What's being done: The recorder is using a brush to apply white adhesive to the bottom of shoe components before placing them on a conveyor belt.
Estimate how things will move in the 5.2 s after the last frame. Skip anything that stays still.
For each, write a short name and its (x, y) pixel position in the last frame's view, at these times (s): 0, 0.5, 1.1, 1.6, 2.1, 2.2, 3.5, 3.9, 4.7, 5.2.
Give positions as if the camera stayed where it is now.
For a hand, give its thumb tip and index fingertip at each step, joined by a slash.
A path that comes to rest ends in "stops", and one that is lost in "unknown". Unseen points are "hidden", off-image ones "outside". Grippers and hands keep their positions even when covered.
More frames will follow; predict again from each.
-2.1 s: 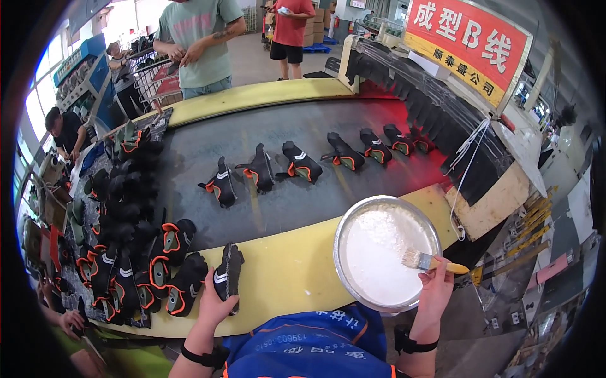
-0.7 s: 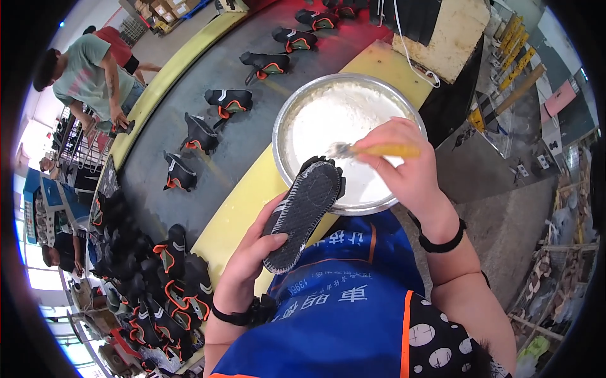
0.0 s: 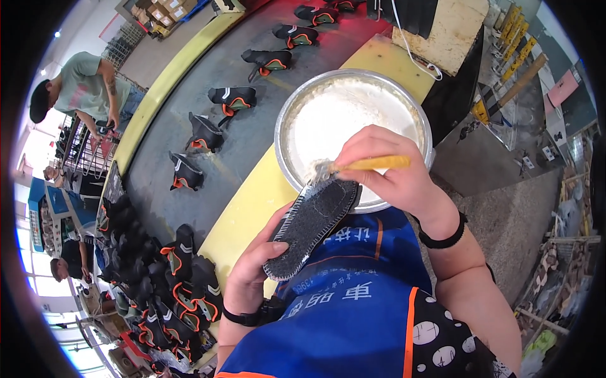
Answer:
yellow-handled glue brush: (360, 165) (363, 156) (369, 166) (379, 145) (360, 177) (352, 200) (408, 153) (405, 148) (373, 150) (362, 140)
black shoe upper with orange trim: (311, 225) (301, 216) (297, 206) (303, 217) (291, 214) (285, 214) (175, 182) (179, 177) stops
black shoe upper with orange trim: (181, 250) (181, 250) (181, 250) (181, 250) (181, 250) (181, 250) (181, 250) (184, 235) (238, 238) (248, 237)
left hand: (282, 247)/(298, 203) (288, 252)/(285, 198) (298, 246)/(278, 193) (297, 256)/(281, 199) (297, 253)/(275, 199) (290, 249)/(269, 197) (198, 194)/(185, 183) (197, 242)/(182, 229) (259, 258)/(227, 236) (249, 260)/(247, 226)
right hand: (346, 172)/(348, 164) (351, 155)/(362, 158) (353, 162)/(364, 168) (360, 140)/(367, 145) (344, 173)/(353, 178) (334, 195)/(343, 201) (409, 144)/(410, 152) (409, 140)/(410, 147) (369, 147)/(374, 146) (356, 140)/(361, 138)

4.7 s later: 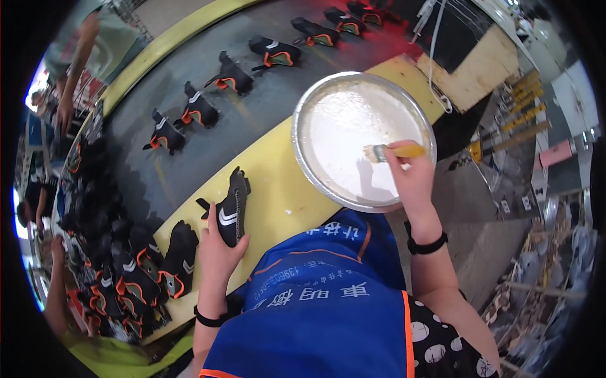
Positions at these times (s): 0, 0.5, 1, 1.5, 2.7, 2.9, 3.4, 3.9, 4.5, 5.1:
yellow-handled glue brush: (393, 152) (390, 140) (367, 198) (369, 175) (362, 172) (376, 141) (368, 174) (413, 158) stops
black shoe upper with orange trim: (232, 208) (265, 205) (310, 206) (309, 219) (299, 194) (308, 203) (308, 218) (184, 187) (152, 153) (159, 147)
left hand: (243, 236)/(213, 205) (248, 234)/(247, 196) (292, 225)/(297, 190) (281, 237)/(291, 200) (292, 228)/(274, 177) (297, 242)/(284, 187) (280, 234)/(295, 199) (183, 199)/(199, 190) (168, 166)/(152, 151) (85, 197)/(79, 188)
right hand: (391, 149)/(394, 149) (385, 138)/(389, 138) (357, 198)/(359, 185) (360, 174)/(364, 168) (350, 168)/(360, 174) (366, 136)/(374, 143) (353, 184)/(355, 172) (415, 156)/(413, 153) (410, 161)/(410, 158) (418, 158)/(418, 157)

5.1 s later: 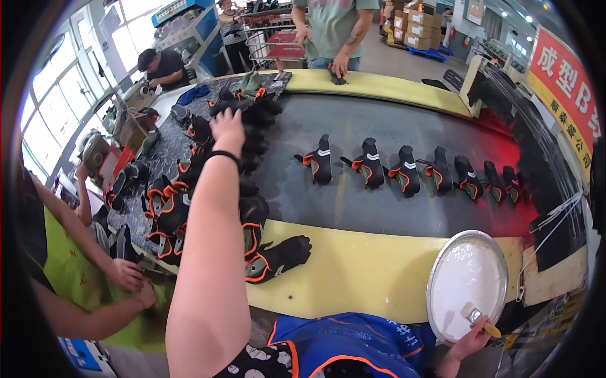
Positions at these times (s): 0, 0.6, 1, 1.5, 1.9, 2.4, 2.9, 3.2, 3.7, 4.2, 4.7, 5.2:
yellow-handled glue brush: (480, 320) (479, 320) (488, 320) (462, 305) (480, 303) (487, 306) (478, 309) (475, 310) (474, 311) (459, 318) (484, 312) (472, 324)
black shoe upper with orange trim: hidden (197, 114) (281, 191) (372, 287) (354, 284) (413, 302) (422, 310) (420, 316) (416, 302) (413, 294) (363, 222) (298, 171)
left hand: (239, 125)/(240, 113) (215, 118)/(211, 110) (250, 161)/(252, 149) (361, 300)/(371, 268) (336, 308)/(336, 268) (390, 309)/(407, 276) (404, 313)/(419, 290) (404, 313)/(418, 295) (391, 315)/(411, 281) (391, 312)/(408, 272) (335, 232)/(360, 230) (305, 175)/(291, 165)
right hand: (486, 320)/(485, 319) (482, 317)/(481, 317) (492, 318)/(491, 316) (460, 304)/(465, 303) (480, 300)/(483, 302) (483, 306)/(489, 304) (466, 314)/(474, 309) (469, 310)/(473, 309) (473, 301)/(472, 309) (459, 307)/(458, 316) (484, 309)/(484, 307) (477, 324)/(473, 323)

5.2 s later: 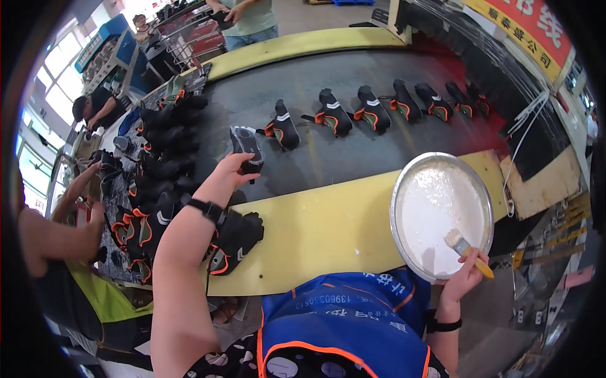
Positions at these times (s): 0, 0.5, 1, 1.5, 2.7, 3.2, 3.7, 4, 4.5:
yellow-handled glue brush: (469, 252) (473, 254) (469, 249) (468, 249) (485, 255) (451, 240) (459, 239) (438, 264) (441, 260)
black shoe upper with orange trim: (246, 151) (244, 131) stops
black shoe upper with orange trim: hidden hidden hidden hidden (313, 236) (306, 250) (371, 257) (381, 259) (379, 264)
left hand: (253, 153)/(239, 147) (229, 158)/(225, 145) (172, 168)/(176, 156) (169, 162)/(165, 158) (332, 246)/(324, 233) (291, 270)/(292, 228) (340, 268)/(355, 233) (356, 268)/(369, 237) (353, 266)/(366, 245)
right hand: (475, 252)/(470, 252) (473, 246)/(468, 246) (477, 248)/(472, 249) (474, 247)/(471, 247) (484, 249)/(485, 242) (439, 236)/(444, 232) (451, 236)/(456, 232) (430, 258)/(437, 251) (429, 253)/(437, 247)

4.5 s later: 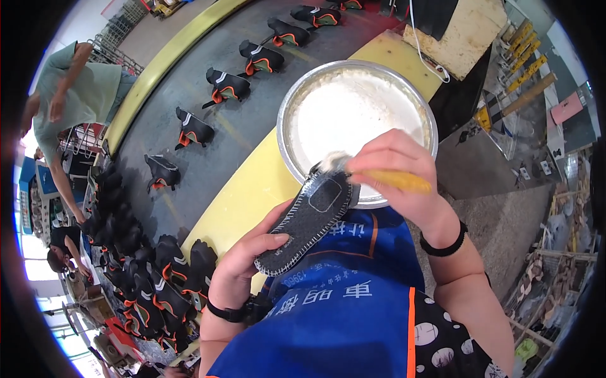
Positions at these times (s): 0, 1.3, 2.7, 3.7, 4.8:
yellow-handled glue brush: (374, 174) (360, 170) (398, 163) (400, 159) (426, 124)
black shoe upper with orange trim: (308, 220) (295, 203) (184, 205) (155, 183) (155, 183)
black shoe upper with orange trim: (201, 272) (201, 272) (201, 272) (201, 272) (258, 244)
left hand: (283, 237)/(299, 204) (293, 240)/(273, 189) (175, 211)/(188, 203) (204, 201)/(194, 193) (269, 250)/(238, 236)
right hand: (355, 175)/(357, 165) (343, 164)/(355, 174) (404, 155)/(398, 159) (406, 152)/(403, 155) (440, 121)/(426, 108)

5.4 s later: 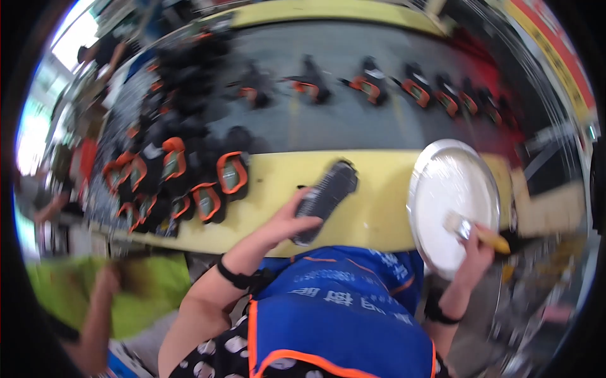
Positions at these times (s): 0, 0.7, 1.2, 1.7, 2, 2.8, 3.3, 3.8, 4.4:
yellow-handled glue brush: (475, 232) (478, 229) (467, 229) (471, 234) (468, 232) (450, 235) (470, 224) (495, 255) (496, 251)
black shoe upper with orange trim: (324, 200) (381, 232) (383, 233) (377, 231) (377, 225) (374, 208) (376, 224) (328, 179) (288, 180)
left hand: (317, 222)/(313, 189) (388, 242)/(394, 215) (392, 243)/(398, 218) (382, 247)/(390, 215) (379, 250)/(386, 209) (377, 241)/(377, 192) (368, 257)/(384, 208) (323, 207)/(314, 165) (288, 216)/(262, 201)
right hand: (474, 228)/(477, 224) (472, 224)/(478, 222) (460, 233)/(464, 232) (463, 227)/(465, 227) (462, 222)/(464, 227) (446, 226)/(445, 230) (463, 214)/(465, 219) (494, 247)/(493, 240) (503, 249)/(490, 245)

